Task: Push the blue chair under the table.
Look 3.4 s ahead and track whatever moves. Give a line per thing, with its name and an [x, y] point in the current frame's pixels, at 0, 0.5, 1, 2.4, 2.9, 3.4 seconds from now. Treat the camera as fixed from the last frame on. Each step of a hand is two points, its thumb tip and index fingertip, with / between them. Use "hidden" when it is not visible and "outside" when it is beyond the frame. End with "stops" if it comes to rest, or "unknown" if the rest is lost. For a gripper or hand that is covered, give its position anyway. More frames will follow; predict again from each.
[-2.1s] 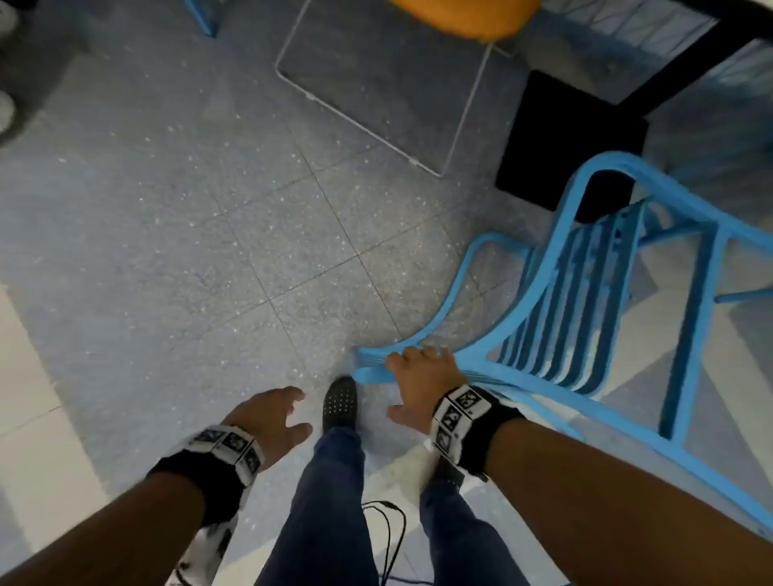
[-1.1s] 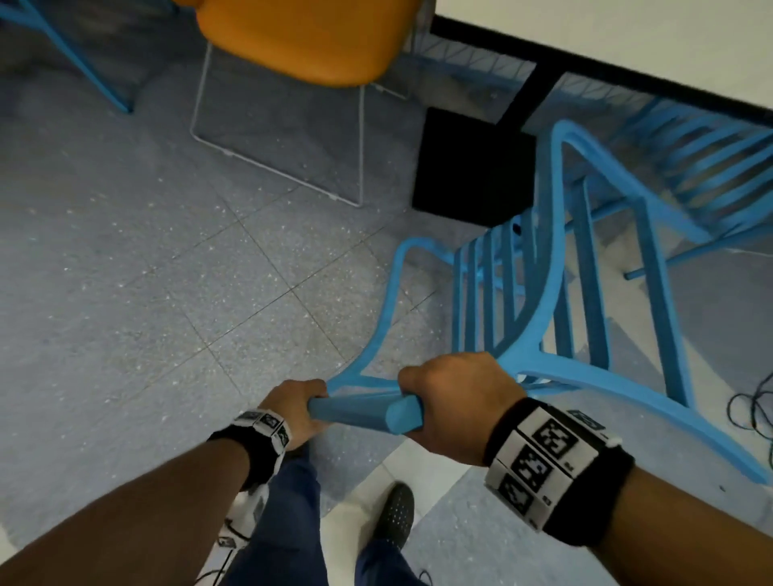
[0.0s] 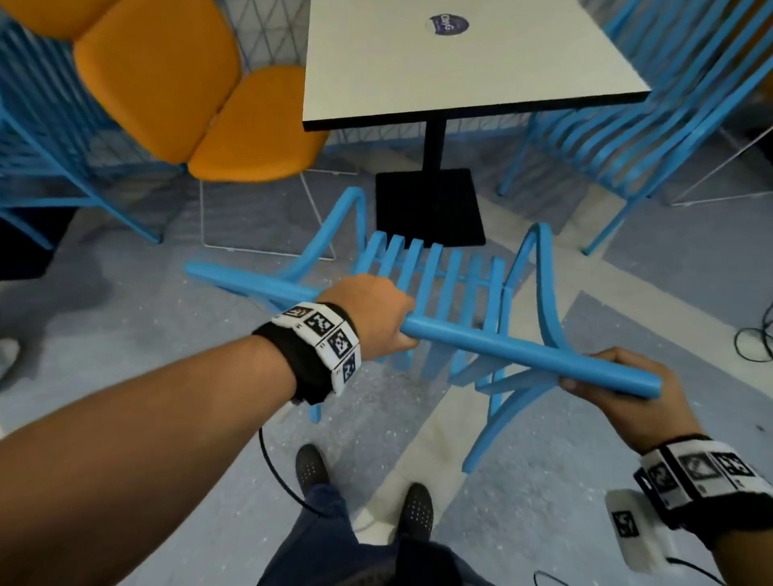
blue slatted metal chair: [429, 308] [433, 306] [429, 345] [451, 243] [449, 240] [461, 239]
left hand: [418, 334]/[394, 324] [457, 374]/[438, 367] [397, 452]/[389, 433] [467, 257]/[441, 253] [476, 255]/[454, 248] unknown
right hand: [556, 386]/[577, 378] [463, 374]/[495, 366] [506, 431]/[496, 420] [530, 253]/[555, 247] [529, 263]/[540, 241] unknown

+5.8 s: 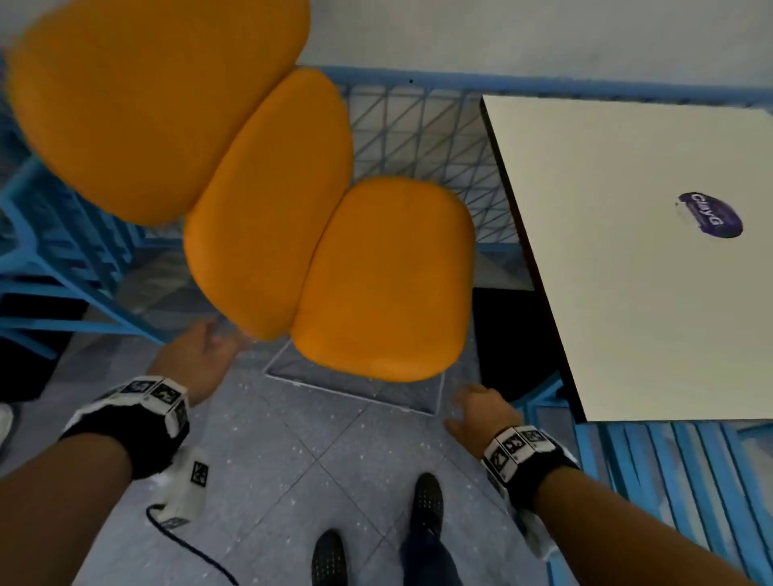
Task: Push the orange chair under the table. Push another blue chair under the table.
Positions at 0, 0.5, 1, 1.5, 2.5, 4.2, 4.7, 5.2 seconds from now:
orange padded chair: [308, 248] [310, 267] [312, 284] [340, 295] [355, 289] [371, 251] stops
right hand: [446, 418]/[454, 401] [404, 391]/[404, 339] [416, 394]/[414, 336] [469, 381]/[468, 339] [486, 387]/[492, 360] unknown

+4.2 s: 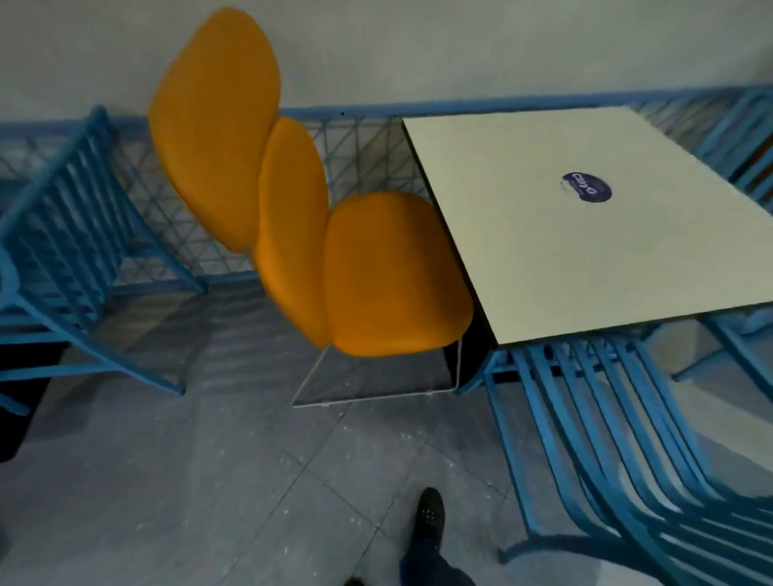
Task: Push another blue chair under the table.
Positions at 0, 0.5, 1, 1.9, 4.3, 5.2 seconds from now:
blue slatted metal chair: [739, 151] [739, 151] [739, 151] [739, 151] [739, 151] [770, 238]

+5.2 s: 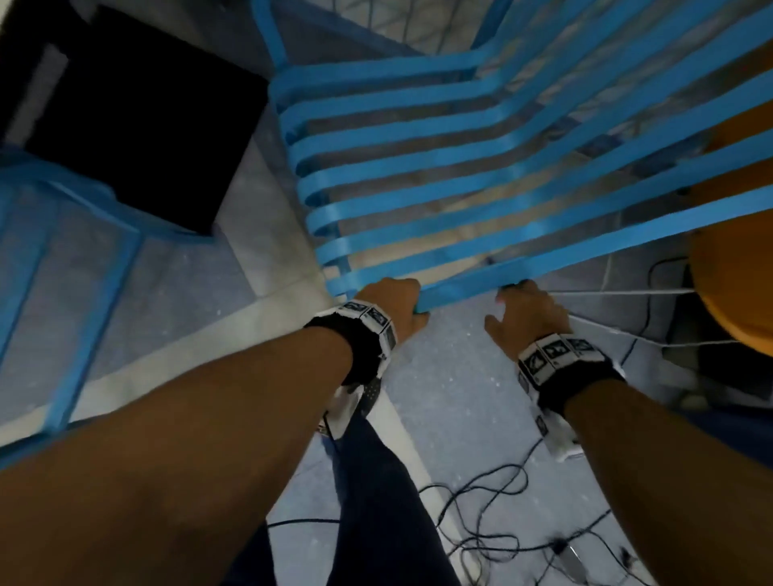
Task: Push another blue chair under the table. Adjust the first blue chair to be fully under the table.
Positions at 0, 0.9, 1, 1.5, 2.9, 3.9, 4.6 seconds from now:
blue slatted metal chair: [483, 169] [423, 197] [414, 183] [387, 126] [389, 109] stops
left hand: [427, 314]/[410, 304] [264, 330]/[253, 314] [251, 299]/[244, 286] [227, 195]/[215, 177] unknown
right hand: [487, 316]/[502, 296] [401, 343]/[428, 327] [388, 323]/[418, 313] [342, 236]/[369, 223] unknown

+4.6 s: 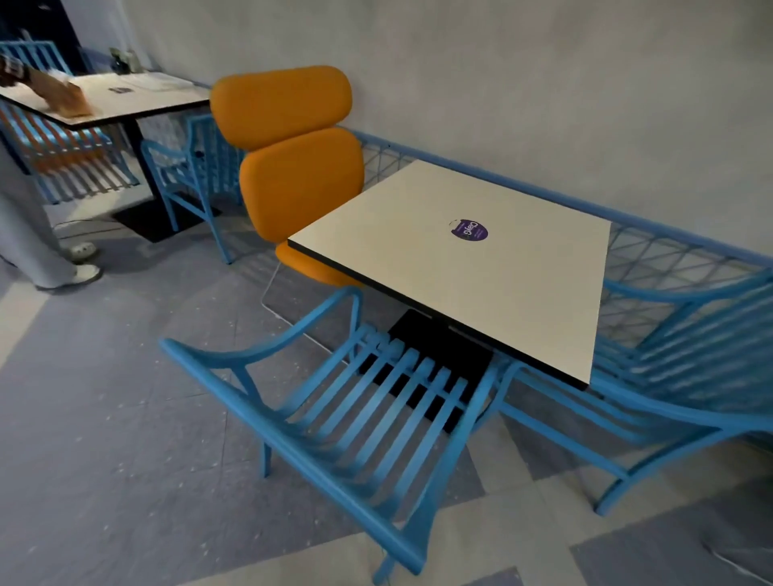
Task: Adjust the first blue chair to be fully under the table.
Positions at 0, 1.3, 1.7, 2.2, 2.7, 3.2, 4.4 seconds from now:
blue slatted metal chair: [356, 435] hidden [294, 381] [269, 356] [290, 352] [353, 378] [350, 334]

